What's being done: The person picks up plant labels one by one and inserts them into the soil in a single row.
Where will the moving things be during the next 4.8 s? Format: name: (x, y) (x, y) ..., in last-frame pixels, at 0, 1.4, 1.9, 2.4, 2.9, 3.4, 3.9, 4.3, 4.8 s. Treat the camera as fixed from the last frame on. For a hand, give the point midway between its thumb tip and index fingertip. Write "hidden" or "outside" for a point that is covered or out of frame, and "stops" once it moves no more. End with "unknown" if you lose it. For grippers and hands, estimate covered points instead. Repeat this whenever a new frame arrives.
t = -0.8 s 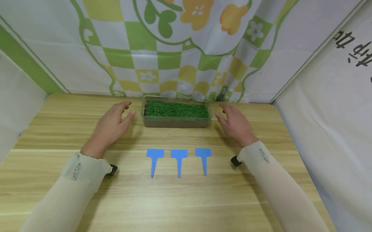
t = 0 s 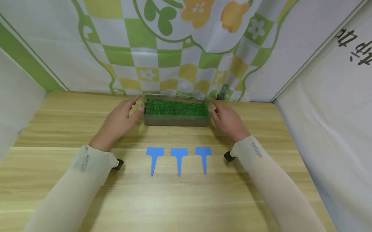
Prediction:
left hand: (137, 102) (141, 104) (141, 106) (141, 107) (141, 108) (142, 110) stops
right hand: (205, 106) (203, 105) (204, 106) (205, 108) (205, 109) (206, 111) stops

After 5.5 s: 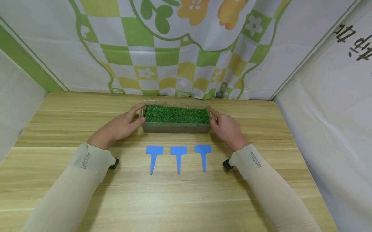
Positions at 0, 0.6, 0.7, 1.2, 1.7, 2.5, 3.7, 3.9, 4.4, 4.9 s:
right hand: (205, 112) (205, 112) (205, 112) (205, 114) (195, 142) (195, 154) (196, 151) (196, 149) stops

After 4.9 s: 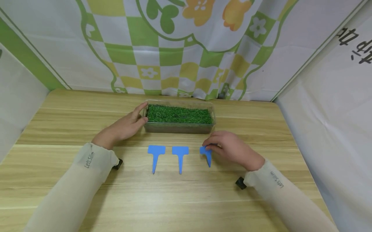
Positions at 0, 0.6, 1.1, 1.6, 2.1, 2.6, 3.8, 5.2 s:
blue T-shaped plant label: (208, 153) (208, 132) (210, 114) (208, 110) (205, 109) (204, 110) (202, 112) (201, 111)
right hand: (199, 147) (203, 128) (207, 111) (203, 105) (200, 106) (199, 106) (196, 109) (194, 119)

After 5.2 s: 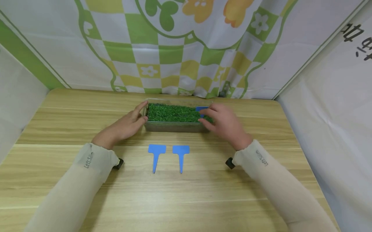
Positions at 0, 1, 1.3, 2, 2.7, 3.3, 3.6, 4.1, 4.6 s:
blue T-shaped plant label: (181, 154) (181, 154) (181, 154) (180, 155) (182, 154) (183, 154) (183, 153) (182, 154) (185, 141)
right hand: (194, 118) (177, 152) (174, 155) (171, 159) (173, 156) (174, 150) (175, 147) (174, 146) (179, 135)

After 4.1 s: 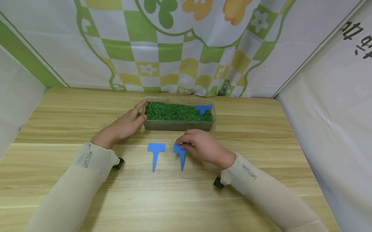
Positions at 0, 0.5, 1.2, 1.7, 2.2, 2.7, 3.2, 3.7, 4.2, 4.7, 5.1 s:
blue T-shaped plant label: (182, 153) (184, 139) (185, 117) (187, 105) (184, 104) (183, 107) stops
right hand: (174, 145) (178, 134) (179, 111) (181, 100) (178, 100) (177, 103) (175, 105) (174, 105) (175, 105) (177, 105) (175, 109)

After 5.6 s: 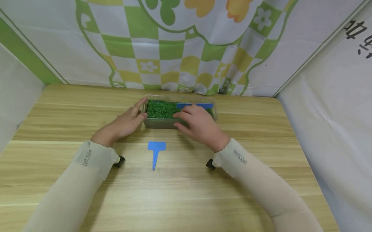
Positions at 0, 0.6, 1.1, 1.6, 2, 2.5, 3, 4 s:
right hand: (169, 121) (159, 142) (150, 152) (146, 157) (147, 158) (148, 158) (148, 156) (150, 153)

